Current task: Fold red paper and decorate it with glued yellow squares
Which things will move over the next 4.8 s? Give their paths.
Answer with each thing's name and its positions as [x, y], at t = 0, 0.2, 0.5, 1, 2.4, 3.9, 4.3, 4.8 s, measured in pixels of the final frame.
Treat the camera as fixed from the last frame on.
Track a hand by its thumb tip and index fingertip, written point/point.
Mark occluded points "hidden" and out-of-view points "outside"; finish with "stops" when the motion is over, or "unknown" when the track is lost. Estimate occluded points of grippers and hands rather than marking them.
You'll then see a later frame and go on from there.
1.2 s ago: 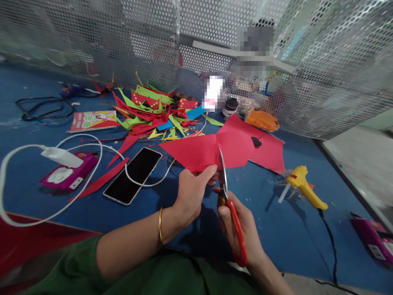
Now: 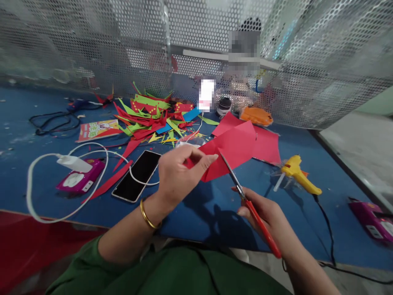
folded red paper piece: [226, 151] [223, 160] [222, 166] [215, 176] [209, 187] [207, 182] [217, 185] [216, 205]
red and yellow handled scissors: [244, 199] [253, 208] [254, 213] [249, 211] [245, 212] [270, 216] [241, 195] [246, 180]
left hand: [216, 153]/[208, 162] [220, 168]/[215, 157] [220, 173]/[217, 168] [218, 176]/[216, 171] [218, 177]/[218, 169] [217, 175]/[216, 169] [220, 184]/[218, 175] [227, 201]/[225, 193]
right hand: [235, 206]/[231, 192] [243, 218]/[241, 214] [243, 220]/[237, 209] [264, 235]/[237, 219] [259, 236]/[238, 224] [268, 228]/[258, 213] [243, 185]/[248, 182] [238, 205]/[226, 196]

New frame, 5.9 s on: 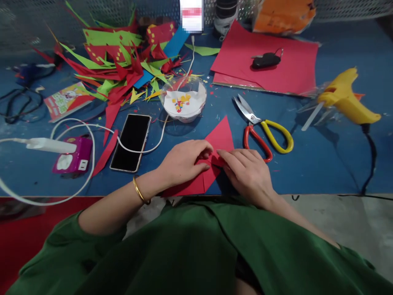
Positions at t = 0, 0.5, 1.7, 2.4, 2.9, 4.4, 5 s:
folded red paper piece: [212, 154] [213, 152] [216, 146] [218, 146] [217, 145] [214, 147] [208, 157]
left hand: [209, 164]/[212, 156] [209, 159]/[209, 149] [217, 167]/[217, 158] [220, 178]/[217, 158] [221, 179]/[219, 158] [218, 187]/[212, 157] [207, 155]/[209, 161]
right hand: [226, 161]/[217, 153] [224, 155]/[225, 147] [222, 151]/[226, 143] [235, 155]/[234, 152] [230, 154]/[232, 158] [212, 196]/[214, 157] [212, 205]/[206, 163]

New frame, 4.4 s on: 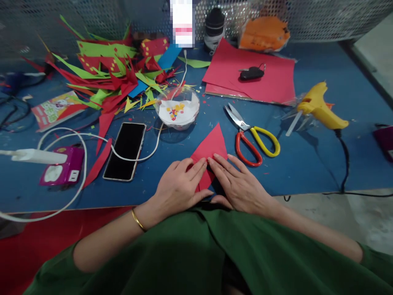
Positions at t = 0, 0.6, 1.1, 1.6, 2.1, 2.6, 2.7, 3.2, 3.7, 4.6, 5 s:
folded red paper piece: [209, 152] [203, 163] [201, 164] [209, 154] [209, 155] [208, 155] [208, 155] [206, 149] [223, 147] [228, 163] [220, 151]
left hand: [214, 192]/[207, 163] [202, 161]/[204, 166] [193, 146]/[188, 162] [208, 182]/[209, 165] [210, 184]/[208, 164] [212, 189]/[208, 165] [211, 190]/[206, 164] [208, 175]/[204, 157] [214, 148]/[210, 152] [220, 167]/[229, 165] [221, 160]/[227, 160]
right hand: [209, 201]/[209, 162] [208, 210]/[201, 169] [209, 210]/[201, 169] [209, 205]/[212, 160] [215, 201]/[220, 162] [218, 190]/[215, 160] [223, 176]/[212, 161] [217, 155]/[210, 152] [239, 153]/[227, 149] [262, 148]/[268, 141] [242, 159]/[231, 149]

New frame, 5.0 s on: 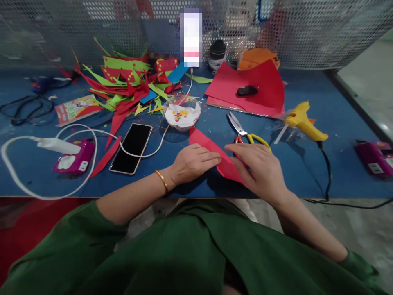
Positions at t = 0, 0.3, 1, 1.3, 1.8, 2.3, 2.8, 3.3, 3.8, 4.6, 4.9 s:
folded red paper piece: [215, 152] [210, 154] [207, 152] [207, 153] [207, 152] stops
left hand: [216, 160]/[221, 161] [206, 171]/[210, 168] [200, 164]/[205, 162] [203, 165]/[204, 160] [202, 166]/[203, 162] [201, 156]/[200, 159] [201, 156]/[202, 157] [201, 155]/[198, 157] [200, 154]/[197, 158] [186, 140]/[191, 147] [195, 157]/[194, 156]
right hand: [233, 159]/[224, 150] [222, 171]/[213, 166] [213, 157]/[209, 159] [215, 155]/[211, 153] [215, 154]/[212, 153] [216, 155]/[211, 150] [219, 158]/[212, 154] [220, 158]/[214, 152] [221, 164]/[211, 159] stops

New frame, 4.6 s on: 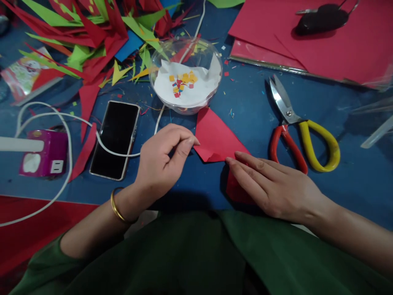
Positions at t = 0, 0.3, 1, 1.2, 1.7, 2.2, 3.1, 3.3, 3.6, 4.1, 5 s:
left hand: [191, 138]/[200, 147] [206, 160]/[204, 158] [205, 153]/[203, 157] [204, 153]/[202, 158] [204, 153]/[201, 159] [197, 153]/[196, 157] [222, 196]/[223, 164] [220, 195]/[222, 164] [220, 196]/[222, 165] [225, 198]/[222, 165] [224, 199]/[217, 163]
right hand: [249, 176]/[229, 168] [250, 177]/[228, 168] [248, 176]/[229, 167] [248, 178]/[229, 168] [247, 178]/[228, 168] [245, 177]/[230, 165] [246, 179]/[231, 165] [247, 180]/[229, 168] [244, 180]/[227, 166] [255, 167]/[237, 156] [236, 184]/[225, 164]

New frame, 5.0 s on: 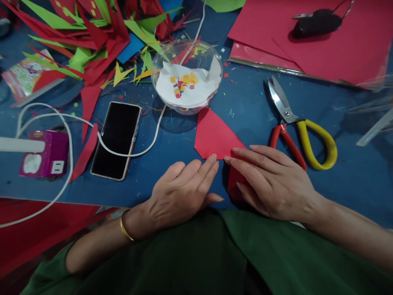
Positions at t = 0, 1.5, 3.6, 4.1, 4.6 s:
folded red paper piece: [222, 147] [221, 151] [286, 161] [235, 187] [232, 168]
left hand: [225, 197]/[218, 162] [229, 192]/[221, 162] [275, 166]/[274, 175] [292, 130]/[287, 105] [227, 152]/[233, 151]
right hand: [237, 182]/[226, 162] [233, 191]/[222, 168] unknown

